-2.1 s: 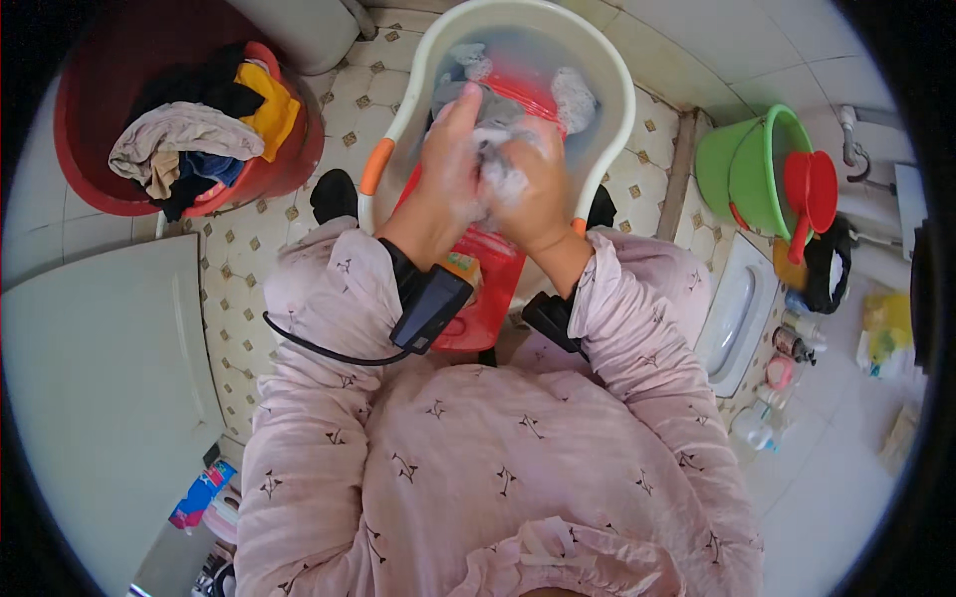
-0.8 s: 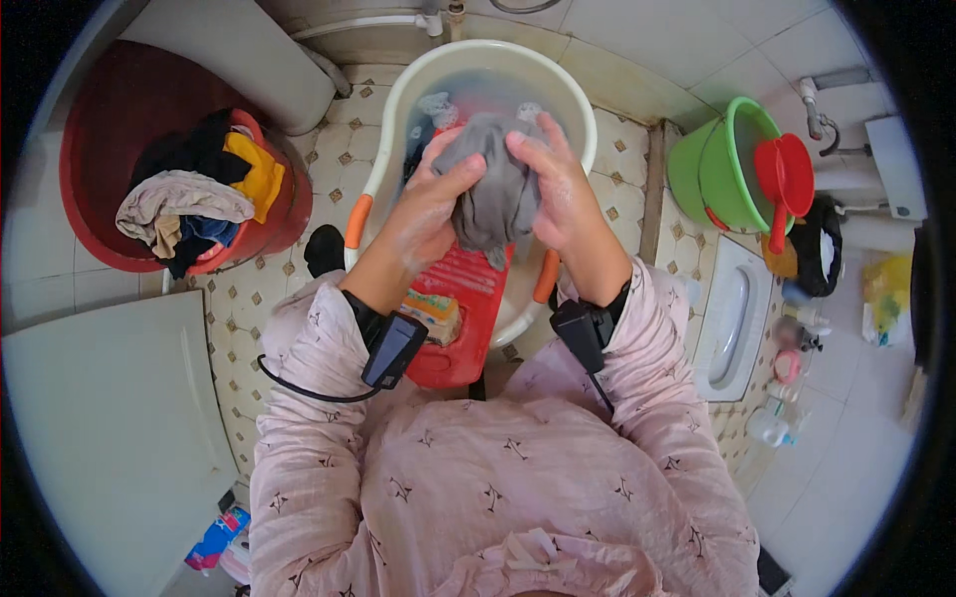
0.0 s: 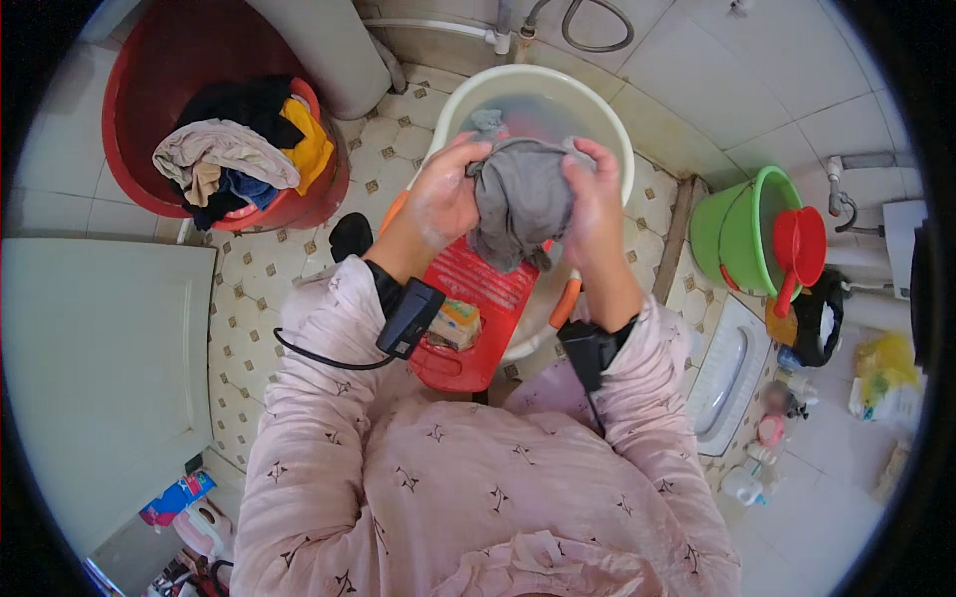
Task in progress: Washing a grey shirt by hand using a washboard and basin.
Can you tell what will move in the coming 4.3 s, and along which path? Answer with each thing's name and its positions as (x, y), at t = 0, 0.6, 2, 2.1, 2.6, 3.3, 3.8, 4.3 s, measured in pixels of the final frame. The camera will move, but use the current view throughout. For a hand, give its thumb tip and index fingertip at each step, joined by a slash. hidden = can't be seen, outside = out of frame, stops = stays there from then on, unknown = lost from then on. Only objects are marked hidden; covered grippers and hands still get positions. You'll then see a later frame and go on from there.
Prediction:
grey shirt: (521, 199) (492, 210) (487, 210) (468, 197) (474, 193) (500, 215) (509, 203) (544, 242)
left hand: (495, 140)/(507, 134) (488, 159)/(503, 167) (455, 135)/(496, 154) (460, 149)/(476, 170) (474, 142)/(493, 152) (483, 144)/(527, 157) (460, 128)/(516, 150) (481, 172)/(501, 178)
right hand: (565, 162)/(567, 148) (490, 196)/(501, 189) (502, 164)/(501, 157) (479, 191)/(483, 186) (494, 198)/(498, 188) (535, 161)/(538, 159) (563, 155)/(560, 152) (491, 185)/(500, 182)

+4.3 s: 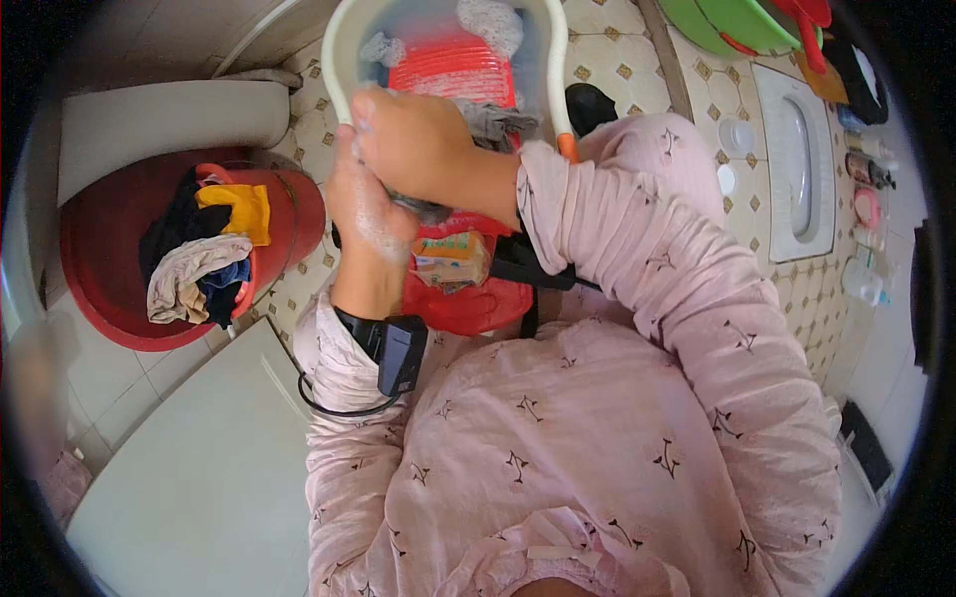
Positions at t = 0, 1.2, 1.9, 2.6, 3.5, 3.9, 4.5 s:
grey shirt: (471, 131) (406, 74) (384, 94) (376, 108) (394, 141) (396, 126) (392, 121)
left hand: (343, 124)/(372, 110) (321, 106)/(343, 74) (297, 75)/(336, 60) (332, 94)/(368, 96) (301, 102)/(324, 117) (340, 95)/(372, 87) (352, 103)/(387, 98)
right hand: (365, 125)/(375, 113) outside (364, 33)/(357, 51) (363, 76)/(379, 73) (384, 84)/(371, 90) (386, 134)/(385, 116) (398, 109)/(401, 91)

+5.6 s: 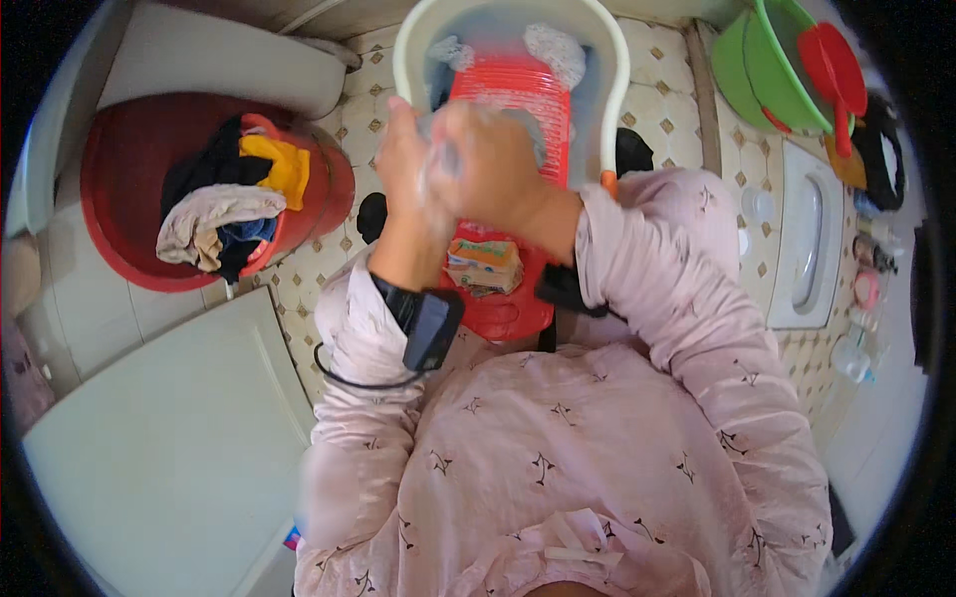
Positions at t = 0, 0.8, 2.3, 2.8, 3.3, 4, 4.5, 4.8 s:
grey shirt: (478, 146) (498, 99) (474, 118) (482, 134) (514, 102) (494, 127) (502, 134) (509, 132)
left hand: (400, 100)/(436, 113) (462, 120)/(512, 133) (389, 95)/(446, 85) (445, 101)/(453, 102) (510, 164)/(488, 183) (440, 85)/(478, 84) (452, 88)/(488, 80) (442, 104)/(461, 106)
right hand: (437, 149)/(444, 125) (484, 44)/(479, 18) (430, 191)/(431, 156) (489, 136)/(499, 125) (548, 37)/(511, 42) (477, 94)/(494, 106) (494, 79)/(498, 76) (537, 34)/(492, 52)

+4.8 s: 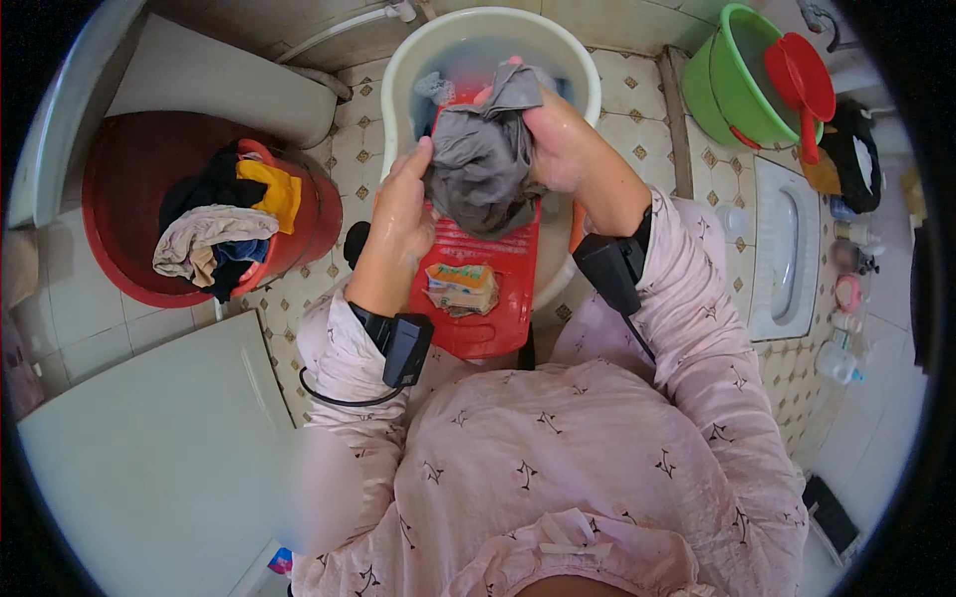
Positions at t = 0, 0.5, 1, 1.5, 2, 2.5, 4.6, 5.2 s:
grey shirt: (482, 161) (479, 161) (478, 182) (475, 184) (475, 168) (516, 168) (480, 184) outside
left hand: (422, 136)/(440, 137) (485, 168)/(456, 150) (446, 144)/(452, 154) (426, 148)/(428, 146) (366, 131)/(389, 130) (395, 148)/(423, 168) (408, 140)/(445, 131) (403, 137)/(413, 124)
right hand: (507, 69)/(467, 87) (487, 103)/(476, 99) (468, 111)/(458, 105) (455, 144)/(444, 137) (410, 154)/(423, 157) (406, 178)/(427, 176) (475, 168)/(456, 136) outside

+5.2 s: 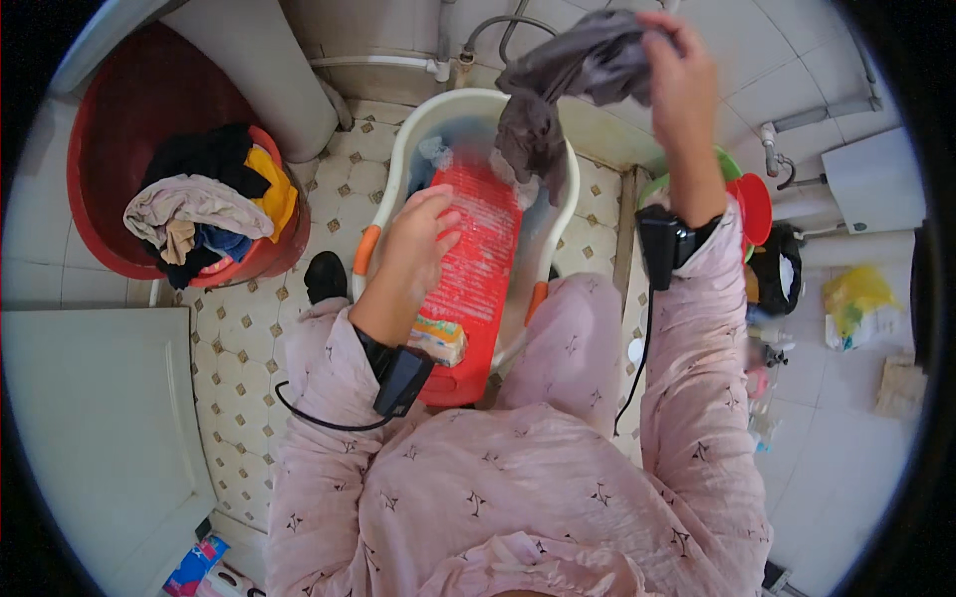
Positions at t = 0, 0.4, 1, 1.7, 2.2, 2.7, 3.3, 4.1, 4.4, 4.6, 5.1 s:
grey shirt: (565, 82) (508, 144) (499, 170) (507, 146) (512, 137) (496, 159) (513, 105) (499, 158) (490, 152) (485, 144) (484, 139)
left hand: (447, 194)/(451, 185) (468, 173)/(462, 160) (506, 163)/(489, 161) (464, 118)/(461, 110) (470, 136)/(465, 124) (470, 159)/(473, 151) (427, 47)/(429, 53) (476, 153)/(479, 140) (463, 157)/(464, 148) (454, 134)/(451, 129) (464, 162)/(465, 159)
right hand: (642, 44)/(635, 30) (524, 175)/(530, 157) (500, 185)/(507, 172) (554, 135)/(556, 133) (553, 130)/(558, 123) (522, 187)/(518, 177) (593, 99)/(591, 92) (514, 169)/(511, 150) (503, 171)/(503, 167) (517, 155)/(516, 149) (512, 172)/(508, 168)

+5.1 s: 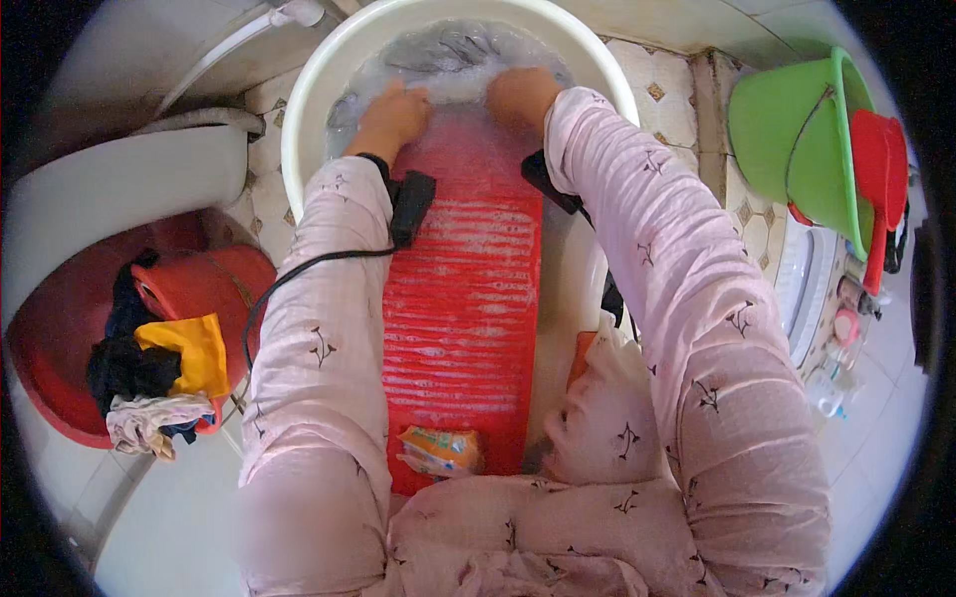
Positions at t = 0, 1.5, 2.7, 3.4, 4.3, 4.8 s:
grey shirt: (445, 63) (468, 71) outside (472, 100) (326, 357) (416, 331)
left hand: (429, 109)/(431, 100) (468, 100)/(462, 63) (465, 39)/(437, 6) (441, 104)/(451, 82) unknown
right hand: (507, 103)/(501, 94) (497, 75)/(511, 49) unknown

